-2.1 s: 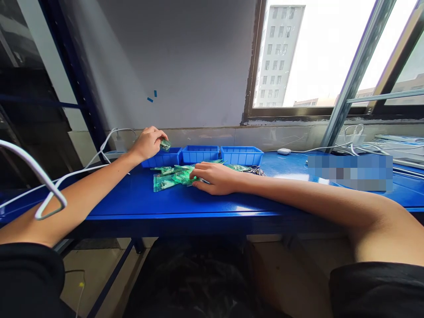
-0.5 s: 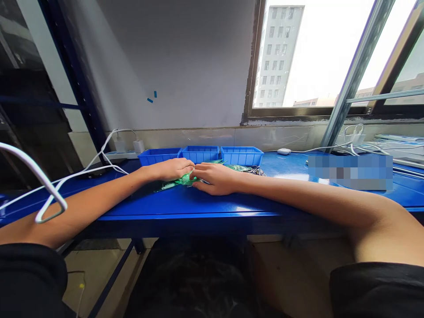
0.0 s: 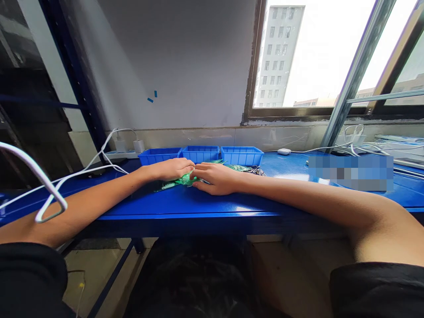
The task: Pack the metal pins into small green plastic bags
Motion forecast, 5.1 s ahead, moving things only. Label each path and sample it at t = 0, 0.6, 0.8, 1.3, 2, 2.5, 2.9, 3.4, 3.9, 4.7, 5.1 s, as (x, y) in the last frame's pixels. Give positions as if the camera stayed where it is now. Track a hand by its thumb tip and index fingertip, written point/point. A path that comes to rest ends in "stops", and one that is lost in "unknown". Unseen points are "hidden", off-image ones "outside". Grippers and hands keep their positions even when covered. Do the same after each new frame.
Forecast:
left hand: (195, 170)/(194, 172) (195, 171)/(194, 173) (194, 171)/(192, 176) (194, 171)/(194, 174) (195, 171)/(194, 174) (194, 171)/(194, 174) (194, 171)/(194, 173) (192, 171)/(197, 172) (194, 168)/(198, 168) (193, 166)/(191, 171) (193, 160)/(191, 164)

